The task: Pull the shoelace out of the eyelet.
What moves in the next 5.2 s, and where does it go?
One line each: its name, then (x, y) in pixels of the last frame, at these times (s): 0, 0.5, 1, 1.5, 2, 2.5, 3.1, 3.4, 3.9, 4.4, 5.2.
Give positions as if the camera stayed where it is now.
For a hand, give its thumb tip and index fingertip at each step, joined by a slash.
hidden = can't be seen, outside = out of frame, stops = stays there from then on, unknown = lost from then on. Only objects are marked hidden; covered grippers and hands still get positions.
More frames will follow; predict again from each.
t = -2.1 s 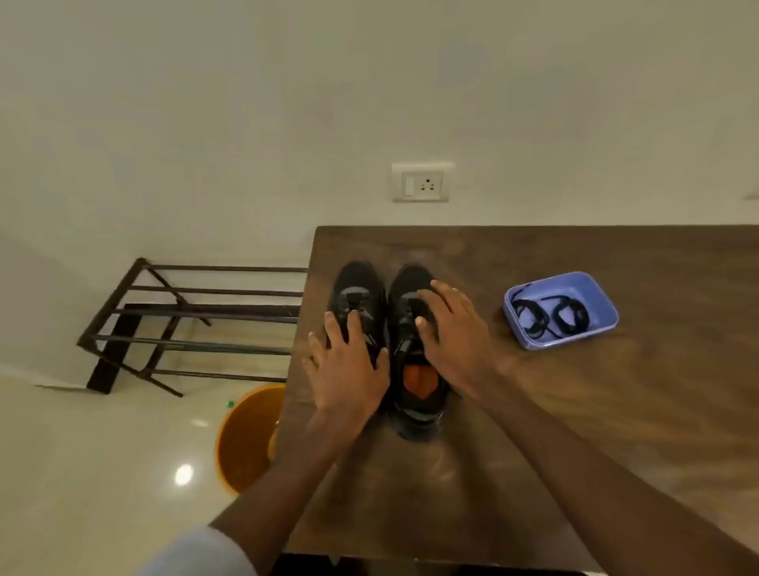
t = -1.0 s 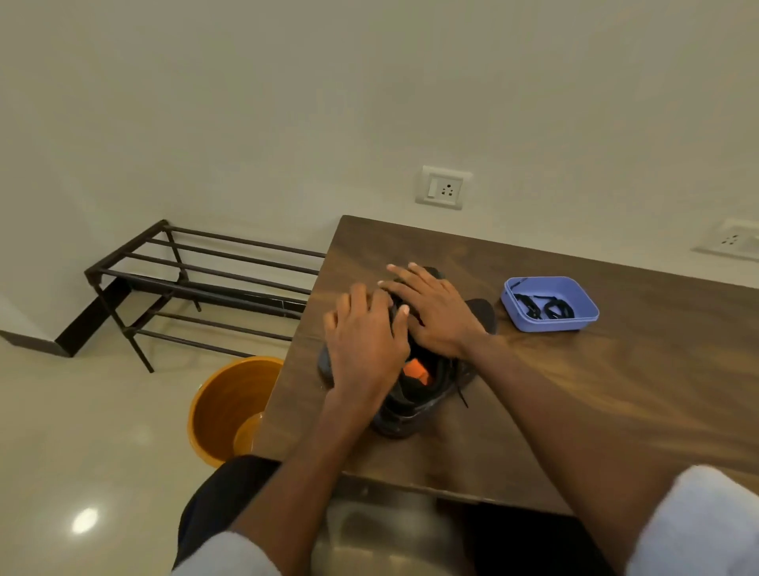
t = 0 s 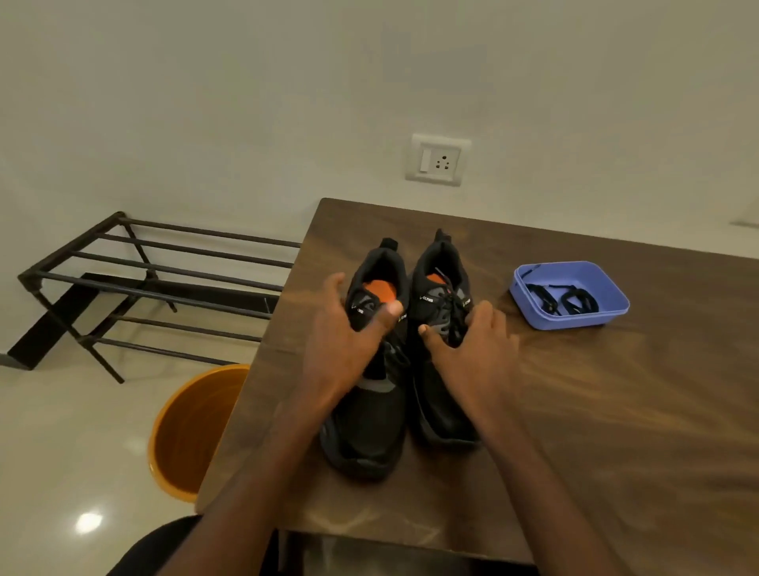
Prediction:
black sneaker with orange tongue: (441, 333) (447, 353) stops
black sneaker with orange tongue: (374, 362) (373, 381) stops
black shoelace: (444, 311) (455, 318) (454, 315) (459, 308) (463, 312) (460, 327) (459, 316) (454, 304) (432, 288) (456, 305) (457, 322)
left hand: (393, 306)/(346, 275) (421, 258)/(425, 246) (422, 271)/(430, 278) (399, 264)/(396, 263) (449, 310)/(463, 289) (448, 295)/(452, 294) (457, 300)/(450, 296) (434, 292)/(450, 283) (381, 244)/(392, 233) (353, 254)/(362, 230) (422, 321)/(426, 321)
right hand: (424, 330)/(463, 324) (496, 298)/(494, 296) (477, 313)/(476, 313) (534, 315)/(532, 310) (457, 301)/(465, 289) (515, 318)/(514, 333) (436, 338)/(456, 283) (434, 338)/(458, 282) (446, 316)/(449, 295) (556, 273)/(545, 271) (496, 307)/(488, 285)

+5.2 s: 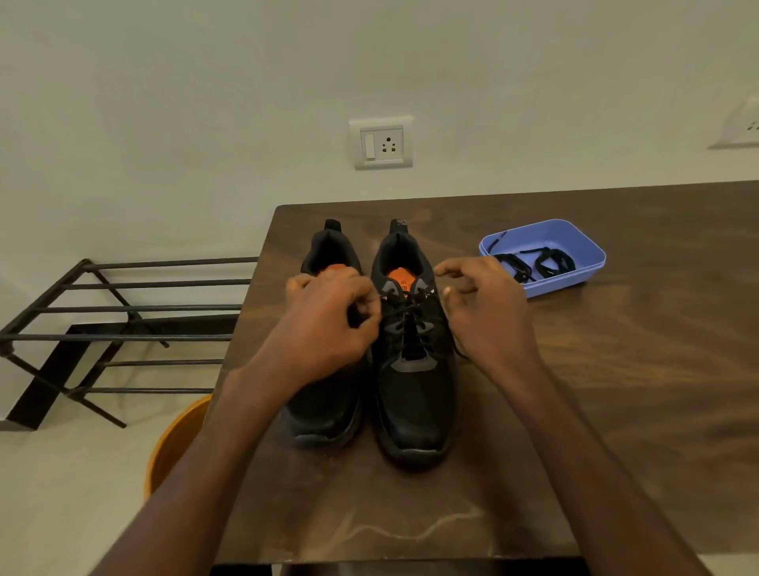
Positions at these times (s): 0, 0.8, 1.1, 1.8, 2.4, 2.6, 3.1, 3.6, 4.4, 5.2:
black shoelace: (410, 311) (413, 311) (417, 307) (432, 300) (433, 303) (410, 309) (425, 309) (428, 307) (411, 312) (405, 309)
left hand: (373, 318)/(375, 317) (409, 321)/(397, 271) (409, 318)/(393, 266) (408, 319)/(395, 268) (407, 322)/(393, 271) (406, 322)/(394, 272) (406, 320)/(393, 270) (403, 318)/(396, 270) (398, 306)/(397, 303) (392, 290)/(399, 285)
right hand: (450, 288)/(436, 266) (430, 282)/(421, 264) (443, 277)/(435, 277) (482, 267)/(486, 251) (491, 265)/(491, 261) (413, 292)/(406, 271) (490, 276)/(490, 273) (481, 267)/(473, 264) (401, 337)/(417, 270) (401, 338)/(406, 276)

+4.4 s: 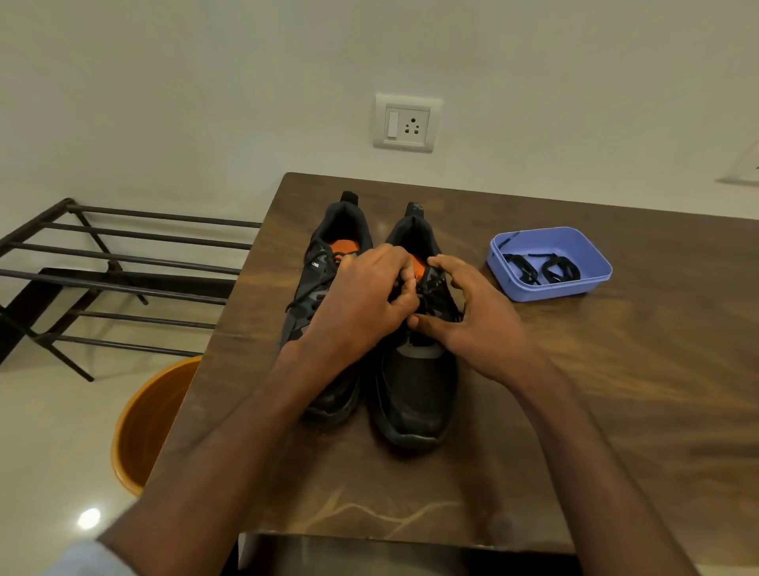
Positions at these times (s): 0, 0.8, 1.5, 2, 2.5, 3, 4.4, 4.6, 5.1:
black shoelace: (425, 297) (419, 293) (423, 294) (427, 296) (429, 295) (398, 290) (417, 291) stops
left hand: (412, 289)/(411, 286) (408, 272)/(417, 267) (405, 259)/(409, 264) (412, 267)/(420, 266) (415, 286)/(417, 276) (329, 210)/(345, 215) (402, 248)/(414, 253) (410, 286)/(419, 277) (391, 275)/(425, 267)

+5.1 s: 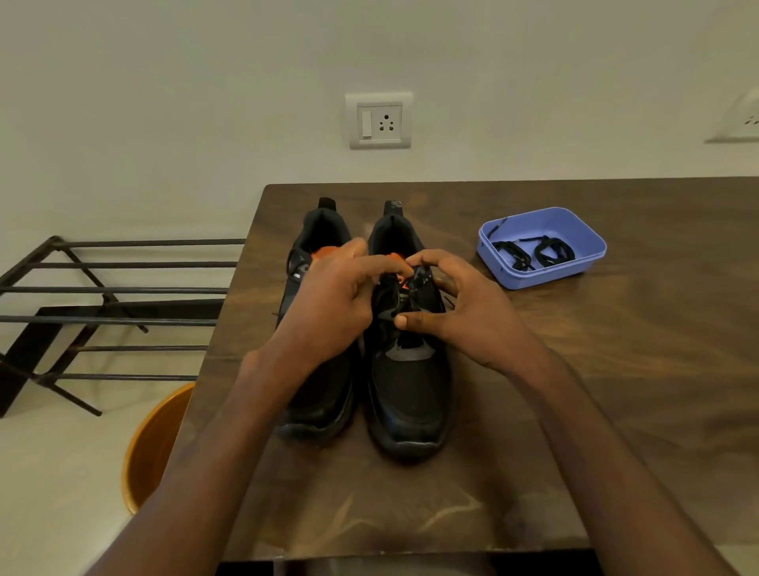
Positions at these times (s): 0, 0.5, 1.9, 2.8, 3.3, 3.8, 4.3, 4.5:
black shoelace: (406, 298) (397, 304) (400, 295) (426, 292) (425, 294) (415, 298) (412, 298) (429, 304)
left hand: (374, 279)/(408, 266) (354, 278)/(369, 263) (370, 274)/(383, 261) (373, 274)/(386, 266) stops
right hand: (395, 320)/(406, 261) (401, 297)/(403, 273) (415, 279)/(417, 263) (505, 253)/(507, 245) (492, 252)/(487, 251) (442, 277)/(440, 277) (423, 283)/(421, 266) (477, 272)/(462, 269)

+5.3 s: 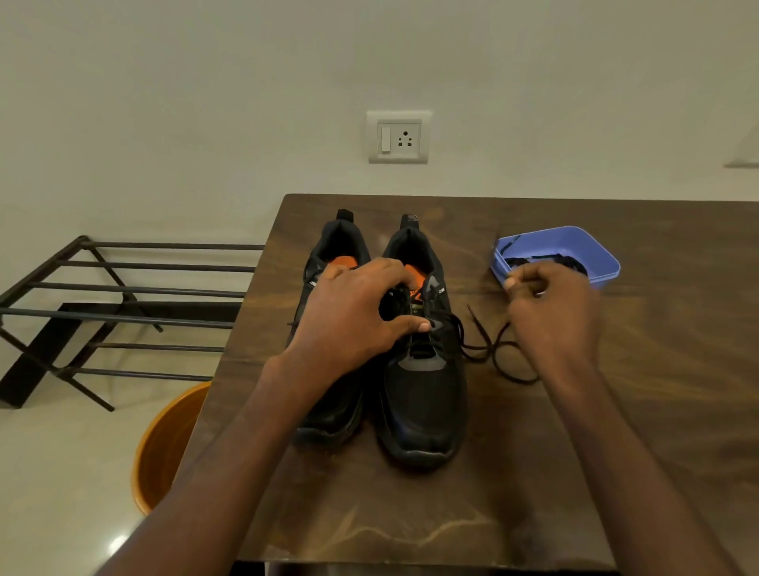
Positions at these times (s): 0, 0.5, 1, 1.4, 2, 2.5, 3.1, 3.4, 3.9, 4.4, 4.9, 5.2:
black shoelace: (468, 338) (421, 313) (425, 309) (425, 311) (427, 311) (423, 308) (412, 312) (424, 320) (434, 324) (425, 310) (413, 303) (423, 313)
left hand: (431, 319)/(418, 282) (417, 299)/(419, 283) (409, 281)/(407, 289) (411, 283)/(416, 283) (418, 294)/(418, 284) (408, 290)/(414, 273) (371, 272)/(365, 302) (405, 286)/(399, 287) (430, 319)/(425, 301) (407, 292)/(416, 294) (385, 267)/(397, 273) (409, 304)/(414, 293)
right hand: (517, 282)/(510, 277) (424, 307)/(428, 249) (410, 339)/(424, 269) (408, 338)/(424, 267) (407, 337)/(424, 267) (409, 338)/(425, 267) (409, 334)/(422, 272) (462, 290)/(439, 267) (424, 351)/(415, 281) (427, 349)/(423, 278) (419, 337)/(417, 281) (419, 333)/(417, 280)

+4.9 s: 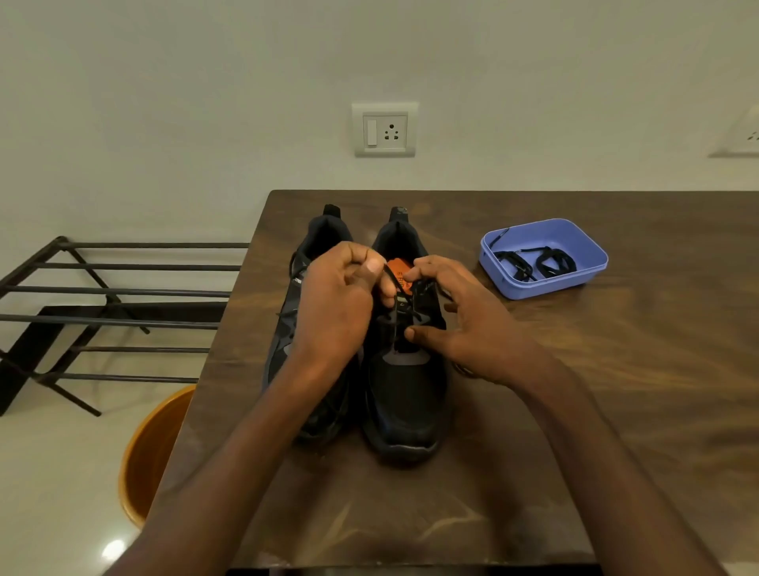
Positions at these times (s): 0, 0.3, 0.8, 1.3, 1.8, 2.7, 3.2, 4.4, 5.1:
black shoelace: (401, 299) (411, 310) (412, 312) (378, 312) (402, 312) (403, 310) (394, 302) (400, 316) (390, 313)
left hand: (371, 263)/(384, 270) (397, 300)/(402, 290) (403, 302)/(406, 291) (310, 229)/(329, 233) (385, 296)/(398, 288) (394, 308)/(389, 304) (365, 257)/(376, 268) (397, 306)/(405, 250) (401, 343)/(393, 276)
right hand: (408, 334)/(405, 277) (407, 330)/(404, 276) (408, 330)/(401, 276) (411, 333)/(407, 280) (410, 334)/(405, 277) (410, 334)/(406, 278) (410, 333)/(407, 277) (401, 314)/(394, 299) (396, 309)/(389, 271)

